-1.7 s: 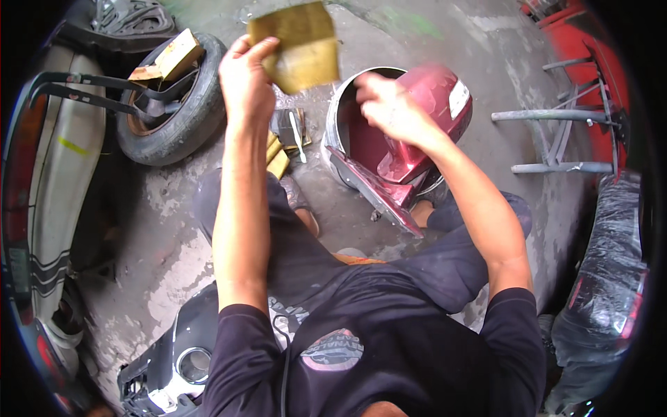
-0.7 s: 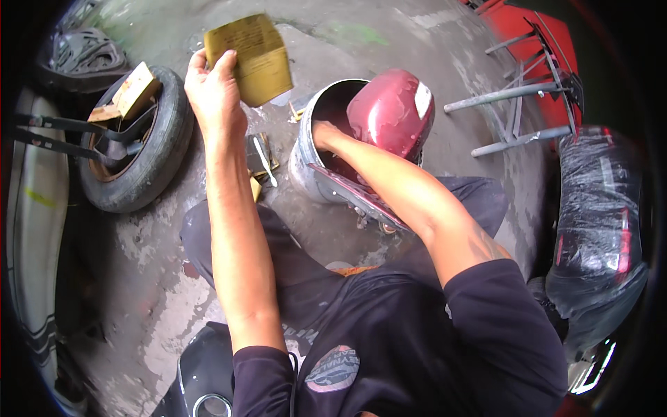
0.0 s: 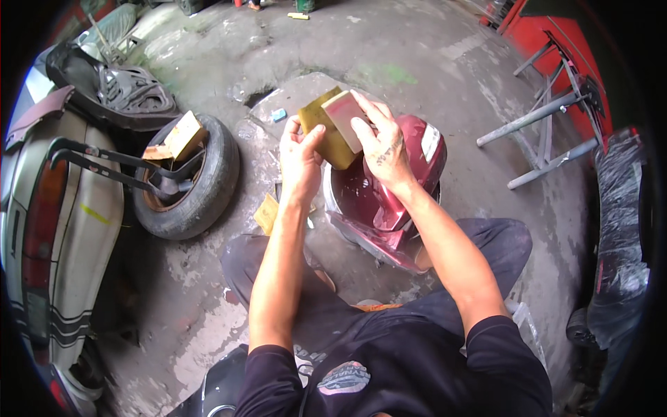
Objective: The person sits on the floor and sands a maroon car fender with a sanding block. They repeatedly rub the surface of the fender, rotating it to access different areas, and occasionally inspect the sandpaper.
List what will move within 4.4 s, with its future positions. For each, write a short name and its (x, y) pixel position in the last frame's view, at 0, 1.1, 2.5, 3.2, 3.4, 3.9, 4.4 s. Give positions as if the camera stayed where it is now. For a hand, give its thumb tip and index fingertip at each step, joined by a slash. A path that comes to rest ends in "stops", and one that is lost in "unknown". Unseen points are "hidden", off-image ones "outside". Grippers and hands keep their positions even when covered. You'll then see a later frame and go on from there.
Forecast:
maroon car side mirror: (409, 172) (409, 172) (409, 172) (409, 172) (409, 172) (409, 172) (399, 187)
yellow-backed sandpaper sheet: (326, 129) (360, 134) (394, 120) (402, 137) (406, 140) (457, 194) (432, 200)
pale rectangular sanding block: (346, 119) (380, 126) (406, 117) (410, 118) (408, 125) (464, 177) (440, 183)
left hand: (319, 126)/(312, 112) (358, 126)/(351, 114) (396, 154)/(400, 125) (410, 163)/(382, 107) (420, 172)/(388, 110) (331, 170)/(312, 150) (349, 226)/(342, 221)
right hand: (354, 121)/(354, 97) (387, 129)/(390, 108) (399, 145)/(402, 124) (408, 142)/(408, 125) (413, 145)/(416, 119) (462, 180)/(467, 165) (438, 190)/(446, 174)

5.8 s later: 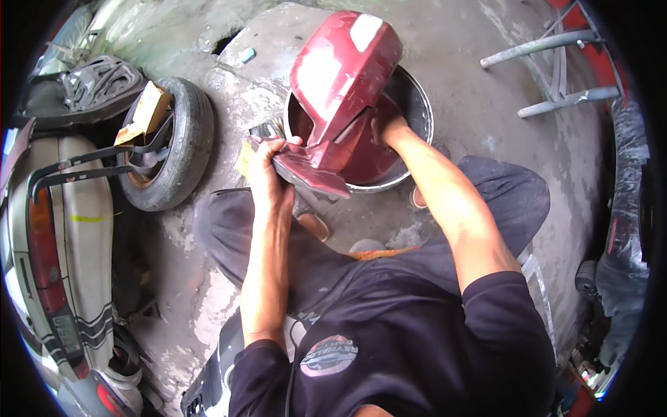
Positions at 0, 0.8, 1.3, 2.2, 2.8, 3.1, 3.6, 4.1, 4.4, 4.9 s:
maroon car side mirror: (336, 96) (336, 95) (317, 114) (327, 111) (337, 108) (335, 105) (320, 81) (333, 101) stops
yellow-backed sandpaper sheet: hidden (378, 76) (334, 101) (351, 102) (381, 91) (378, 88) (328, 105) (361, 88) (358, 90) (364, 79)
pale rectangular sanding block: hidden (377, 69) (330, 96) (347, 99) (375, 86) (372, 85) (323, 102) (357, 84) (356, 83) (364, 72)
left hand: (276, 141)/(276, 137) (274, 135)/(262, 122) (272, 132)/(266, 113) (271, 127)/(269, 107) (277, 125)/(269, 106) (276, 127)/(268, 107) (278, 130)/(268, 108) (268, 134)/(263, 112) stops
right hand: (364, 126)/(366, 103) (377, 94)/(364, 67) (354, 106)/(320, 97) (370, 107)/(338, 103) (384, 100)/(355, 93) (383, 100)/(353, 91) (350, 110)/(324, 99) (367, 101)/(349, 87) (368, 96)/(356, 81) (380, 86)/(365, 71)

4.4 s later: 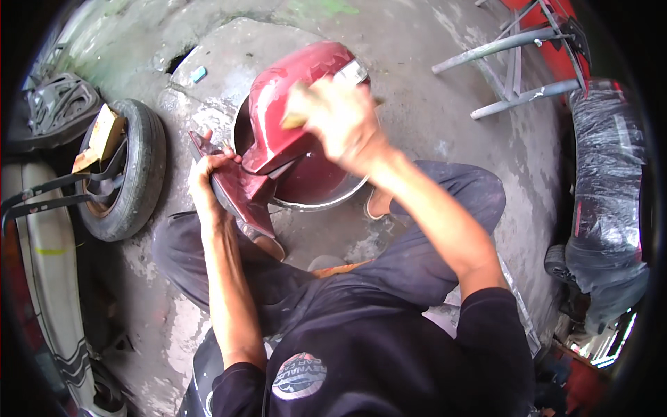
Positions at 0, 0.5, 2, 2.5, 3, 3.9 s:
maroon car side mirror: (279, 117) (285, 120) (275, 92) (276, 86) (271, 106) (275, 134)
yellow-backed sandpaper sheet: (304, 108) (311, 97) (273, 139) (296, 96) (266, 143) (308, 131)
pale rectangular sanding block: (302, 102) (310, 89) (261, 145) (250, 139) (261, 146) (290, 109)
left hand: (216, 159)/(212, 133) (220, 158)/(215, 134) (239, 147)/(223, 126) (237, 138)/(227, 123) (233, 140)/(225, 126) (237, 144)/(227, 127)
right hand: (315, 115)/(302, 100) (327, 103)/(312, 89) (280, 154)/(260, 146) (269, 154)/(263, 143) (275, 153)/(258, 137) (288, 121)/(285, 92)

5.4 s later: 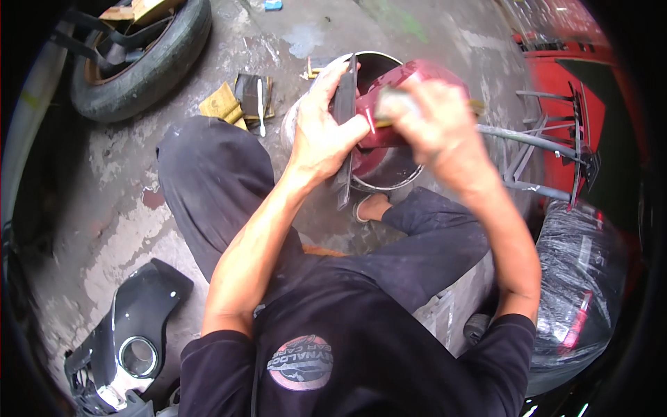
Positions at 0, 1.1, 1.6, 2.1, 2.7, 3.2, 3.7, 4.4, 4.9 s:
maroon car side mirror: (388, 88) (396, 108) (406, 86) (396, 107) (396, 91) (381, 102) (382, 104) (398, 107) (396, 96)
yellow-backed sandpaper sheet: (409, 113) (435, 98) (429, 112) (446, 103) (404, 118) (415, 115) (415, 105) (455, 92) (402, 125)
pale rectangular sanding block: (398, 105) (435, 92) (389, 123) (445, 98) (392, 126) (405, 110) (411, 99) (454, 85) (395, 132)
left hand: (358, 117)/(353, 65) (372, 130)/(367, 71) (367, 128)/(365, 71) (365, 121)/(361, 68) (364, 113)/(358, 62) (363, 111)/(358, 63) (361, 111)/(356, 61) (367, 114)/(362, 61) (367, 113)/(356, 64)
right hand: (411, 121)/(399, 104) (438, 114)/(425, 97) (405, 141)/(387, 123) (455, 124)/(438, 105) (409, 143)/(390, 125) (420, 129)/(400, 108) (426, 123)/(401, 105) (462, 108)/(442, 90) (421, 139)/(399, 121)

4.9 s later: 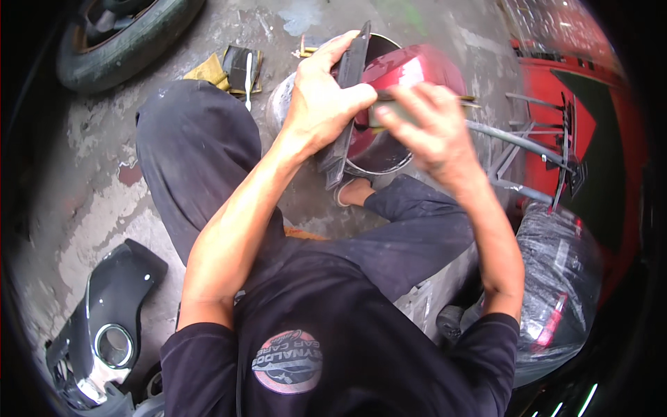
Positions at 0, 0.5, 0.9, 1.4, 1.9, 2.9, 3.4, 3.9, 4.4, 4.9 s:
maroon car side mirror: (398, 77) (386, 80) (403, 87) (416, 90) (411, 87) (403, 102) (407, 104) (401, 103) (386, 100) (397, 102)
yellow-backed sandpaper sheet: (400, 108) (415, 99) (390, 125) (357, 130) (356, 137) (385, 168) (349, 167) (354, 157) (409, 169) (365, 164)
pale rectangular sanding block: (392, 115) (410, 95) (392, 122) (367, 92) (367, 93) (375, 156) (382, 156) (390, 156) (397, 156) (351, 145)
left hand: (367, 92)/(358, 41) (361, 88)/(354, 37) (359, 80)/(351, 38) (356, 72)/(346, 41) (353, 74)/(349, 43) (352, 73)/(344, 39) (355, 79)/(346, 44) (345, 69)/(338, 35) (330, 53)/(325, 26) (343, 65)/(339, 31)
right hand: (418, 125)/(399, 103) (408, 121)/(393, 95) (383, 142)/(389, 115) (365, 104)/(369, 101) (370, 97)/(367, 102) (371, 171)/(381, 131) (355, 177)/(354, 111) (358, 159)/(356, 104) (394, 177)/(400, 145) (363, 163)/(364, 134)

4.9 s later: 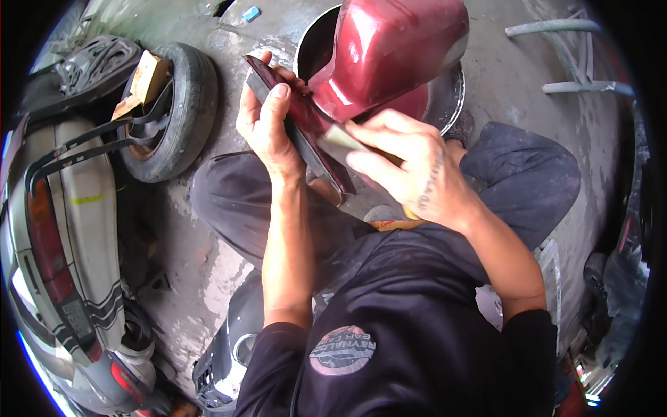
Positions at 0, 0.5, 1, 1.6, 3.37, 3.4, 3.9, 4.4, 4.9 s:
maroon car side mirror: (377, 68) (377, 54) (367, 45) (363, 65) (350, 66) (347, 74) (364, 63) (352, 73) (371, 56)
yellow-backed sandpaper sheet: (372, 156) (354, 126) (352, 124) (411, 157) (374, 50) (367, 50) (417, 34) (356, 57) (411, 78)
pale rectangular sanding block: (346, 145) (343, 111) (332, 79) (399, 126) (369, 44) (364, 44) (409, 28) (349, 52) (401, 74)
left hand: (284, 85)/(270, 53) (296, 83)/(274, 55) (310, 78)/(287, 51) (314, 79)/(285, 47) (277, 80)/(271, 43) (276, 80)/(271, 42) (277, 60)/(282, 34) (280, 59)/(285, 38) (284, 54)/(289, 36)
right hand: (365, 157)/(358, 125) (351, 129)/(353, 98) (343, 102)/(349, 90) (398, 139)/(402, 110) (381, 63)/(362, 43) (383, 63)/(361, 44) (416, 50)/(399, 27) (383, 70)/(346, 54) (407, 97)/(383, 79)

